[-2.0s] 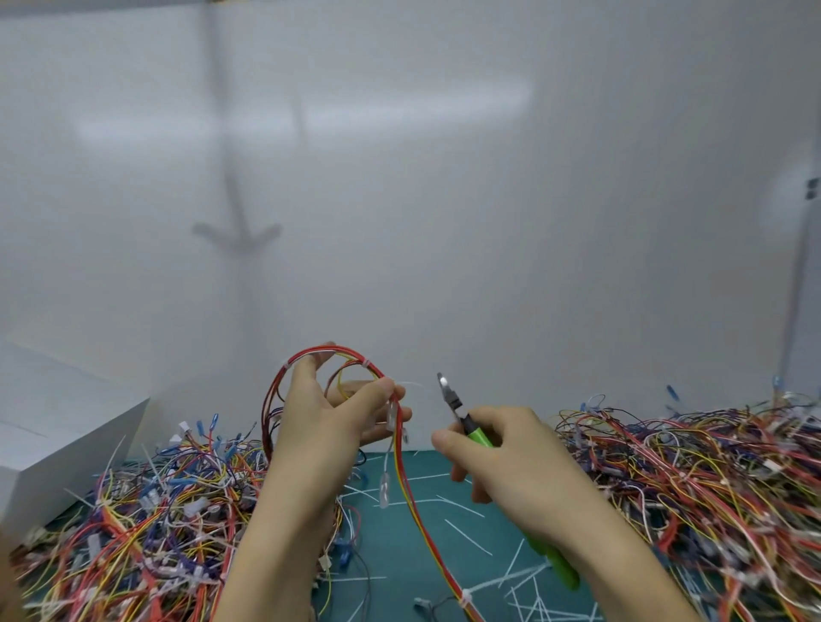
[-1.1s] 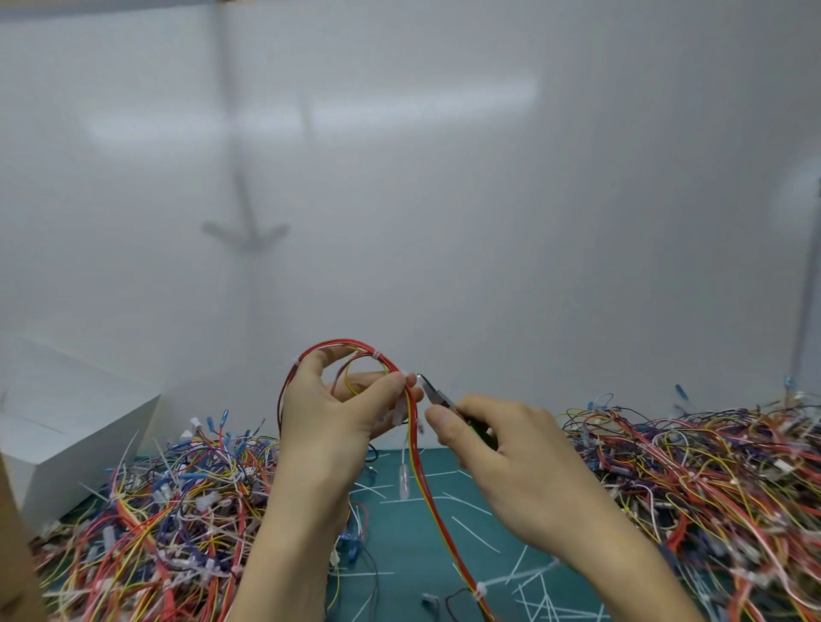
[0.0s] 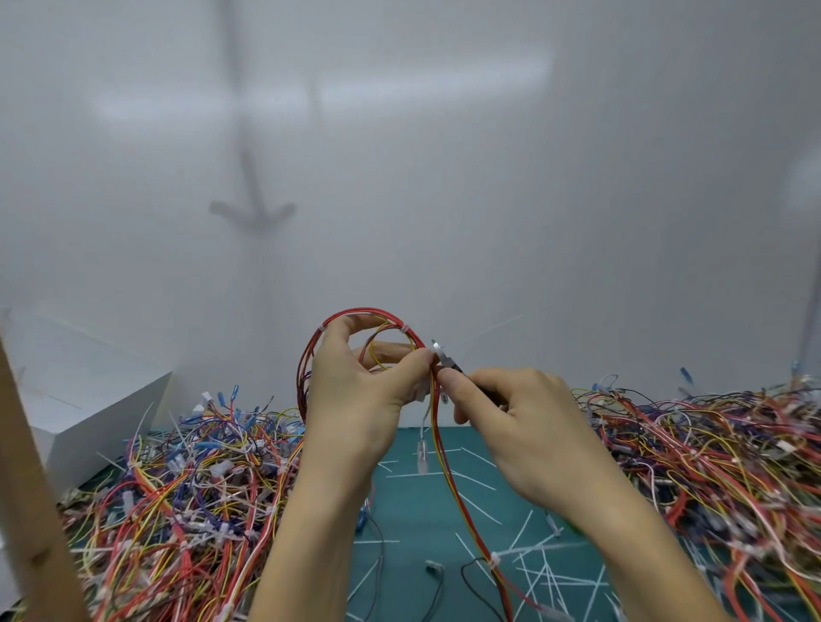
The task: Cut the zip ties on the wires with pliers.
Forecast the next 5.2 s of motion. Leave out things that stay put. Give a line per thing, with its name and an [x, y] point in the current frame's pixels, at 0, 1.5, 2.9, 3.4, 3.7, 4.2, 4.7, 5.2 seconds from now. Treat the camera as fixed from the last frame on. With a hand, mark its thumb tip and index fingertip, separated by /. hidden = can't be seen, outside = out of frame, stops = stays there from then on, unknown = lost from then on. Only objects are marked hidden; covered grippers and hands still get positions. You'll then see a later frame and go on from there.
green-handled cutting pliers: [472, 382] [481, 392] [478, 384] [478, 386] [477, 394] [482, 428] [481, 431] [510, 382]
left hand: [434, 348]/[400, 318] [437, 344]/[403, 309] [438, 342]/[401, 305] [443, 343]/[405, 307] [443, 342]/[405, 307] [445, 342]/[409, 303] [444, 346]/[410, 306] [431, 336]/[397, 305]
right hand: [444, 368]/[465, 423] [440, 363]/[460, 424] [441, 362]/[469, 427] [440, 358]/[463, 434] [440, 356]/[462, 440] [444, 355]/[454, 438] [444, 354]/[447, 437] [480, 328]/[454, 375]

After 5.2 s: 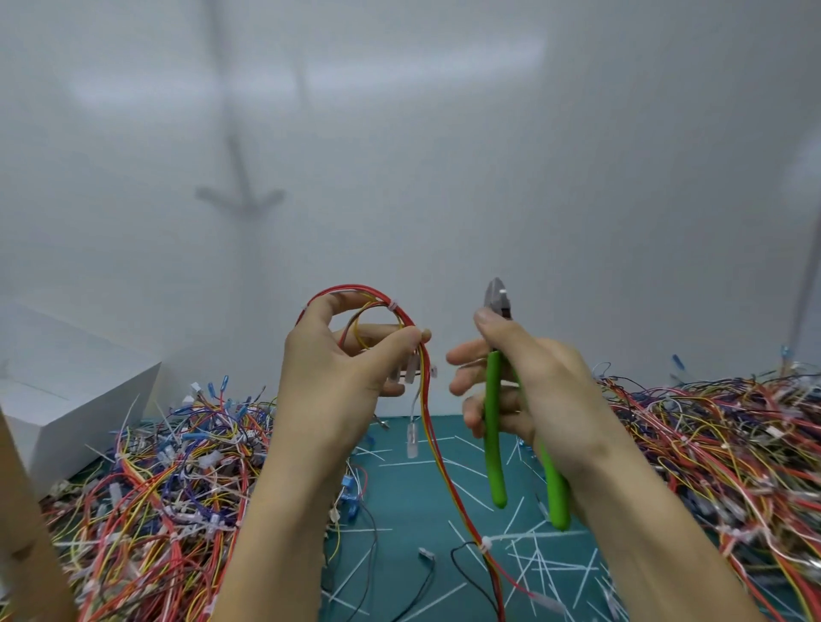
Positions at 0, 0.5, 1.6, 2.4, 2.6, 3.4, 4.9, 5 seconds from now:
green-handled cutting pliers: [502, 372] [498, 370] [510, 375] [485, 412] [486, 412] [482, 411] [468, 409] [470, 407]
multicolored wire bundle: [425, 362] [446, 373] [440, 413] [415, 405] [419, 406] [424, 405] [413, 397] [416, 397]
left hand: [422, 325]/[386, 294] [364, 298]/[402, 320] [430, 377]/[431, 380] [401, 346]/[400, 353] [409, 352]/[407, 358] [412, 352]/[412, 356] [391, 343]/[398, 336] [394, 342]/[399, 334]
right hand: [472, 317]/[445, 365] [435, 369]/[440, 374] [467, 348]/[458, 363] [435, 394]/[468, 439] [432, 395]/[471, 442] [431, 393]/[474, 457] [420, 378]/[454, 446] [422, 371]/[454, 441]

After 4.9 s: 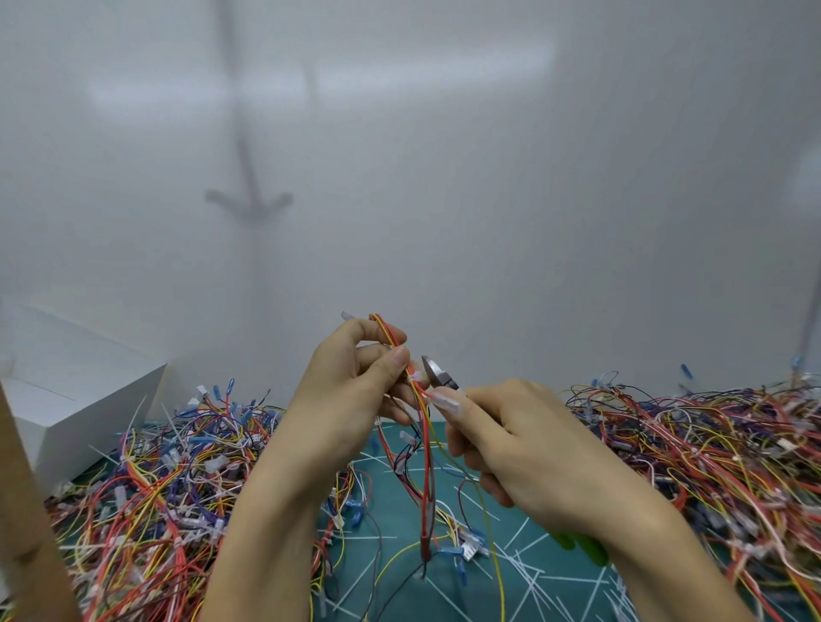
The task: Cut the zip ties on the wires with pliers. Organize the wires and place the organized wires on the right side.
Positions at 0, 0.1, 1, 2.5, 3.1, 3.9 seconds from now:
green-handled cutting pliers: [477, 417] [479, 415] [519, 381] [510, 460] [548, 519] [539, 531]
multicolored wire bundle: [422, 404] [425, 405] [471, 398] [379, 407] [404, 407] [501, 385]
left hand: [401, 349]/[408, 342] [404, 348]/[409, 340] [413, 377]/[435, 407] [375, 369]/[370, 306] [431, 396]/[420, 326] [417, 437]/[516, 429]
right hand: [431, 386]/[464, 455] [433, 379]/[464, 450] [463, 370]/[457, 375] [496, 455]/[522, 465] [488, 504]/[514, 483] [467, 326]/[485, 371]

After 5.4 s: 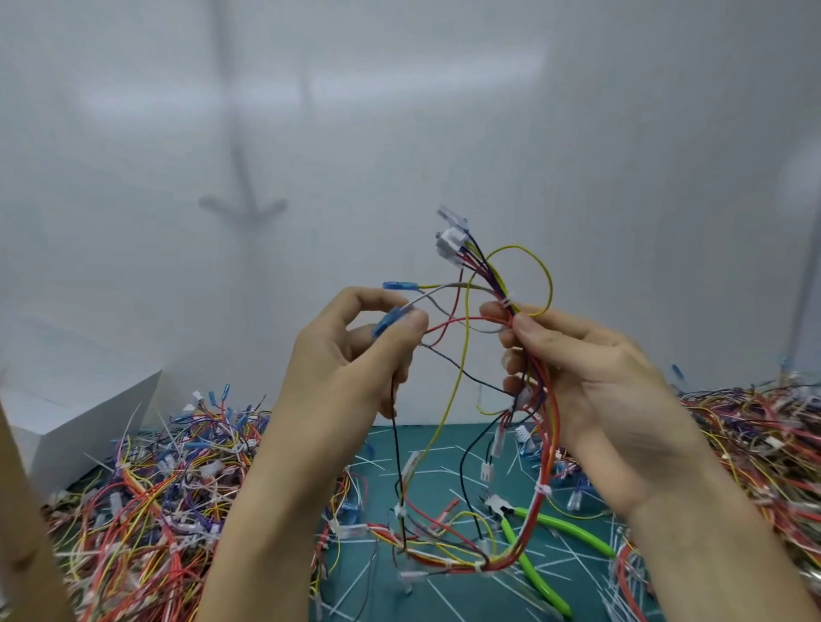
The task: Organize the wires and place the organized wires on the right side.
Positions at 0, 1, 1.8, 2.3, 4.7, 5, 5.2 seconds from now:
multicolored wire bundle: [545, 398] [577, 385] [566, 375] [561, 371] [417, 368] stops
left hand: [419, 315]/[418, 318] [440, 421]/[434, 442] [391, 367]/[400, 393] [468, 337]/[464, 308] unknown
right hand: [519, 326]/[479, 312] [577, 293]/[542, 263] [570, 298]/[560, 267] [552, 309]/[516, 281] [505, 380]/[471, 358] [500, 377]/[468, 361] [497, 374]/[463, 355]

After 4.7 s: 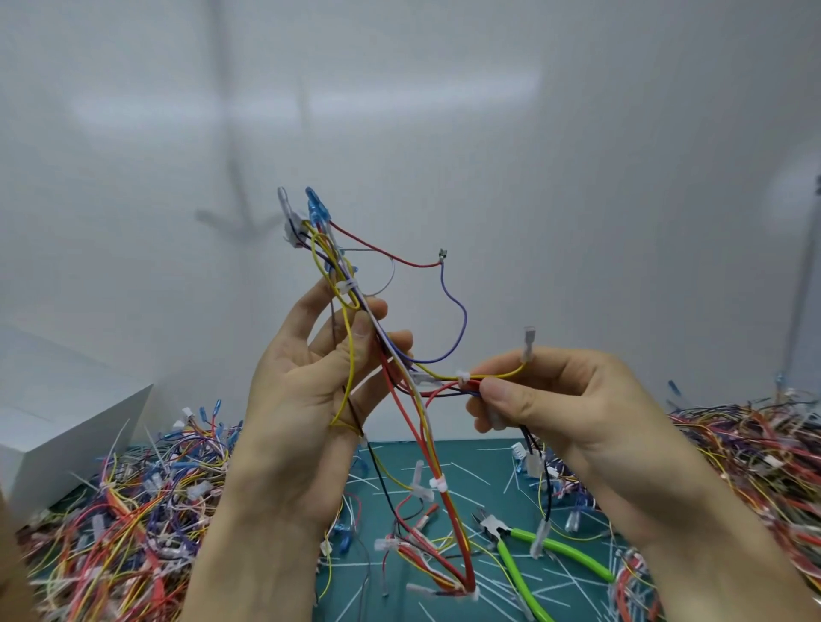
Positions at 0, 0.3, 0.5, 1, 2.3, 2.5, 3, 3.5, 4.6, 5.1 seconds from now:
multicolored wire bundle: [410, 391] [413, 391] [415, 390] [418, 391] [444, 395] [450, 394] [516, 393] [546, 398] [574, 393] [562, 394]
right hand: [499, 405]/[465, 381] [494, 402]/[463, 383] [492, 398]/[457, 377] [492, 397]/[457, 381] [466, 367]/[440, 343] [420, 391]/[416, 353] [503, 344]/[490, 341] [542, 332]/[528, 319] [601, 312]/[584, 292] [597, 317]/[582, 298]

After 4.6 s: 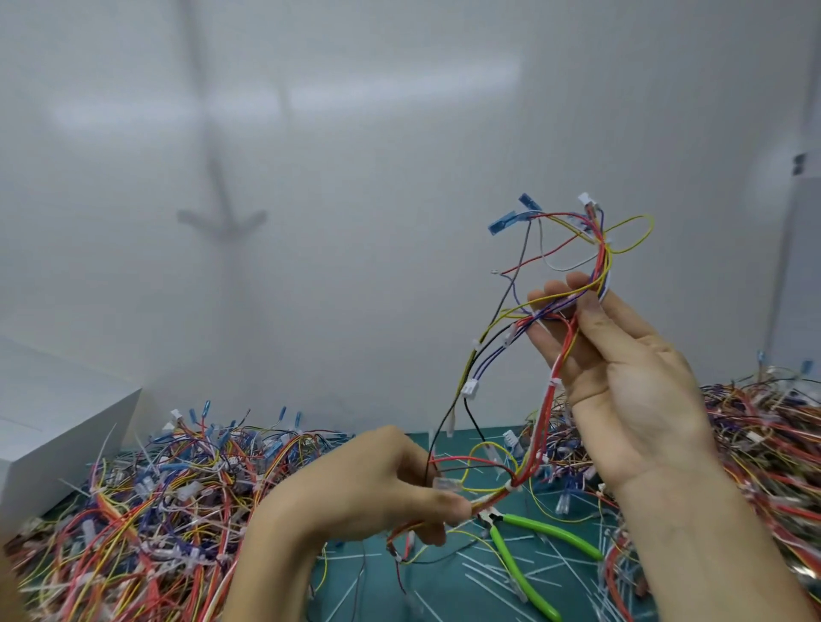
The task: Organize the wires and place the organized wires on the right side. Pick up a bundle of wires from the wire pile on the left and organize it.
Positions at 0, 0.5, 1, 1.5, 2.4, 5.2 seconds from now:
multicolored wire bundle: [554, 378] [544, 380] [501, 401] [459, 374] [560, 380] hidden
left hand: [474, 501]/[453, 515] [417, 514]/[404, 500] [356, 397]/[376, 414] [325, 351]/[356, 360] [422, 492]/[402, 348] [379, 409]/[371, 402]
right hand: [578, 297]/[562, 279] [576, 302]/[560, 285] [573, 310]/[553, 295] [555, 319]/[539, 306] [602, 290]/[582, 274] [459, 351]/[444, 354]

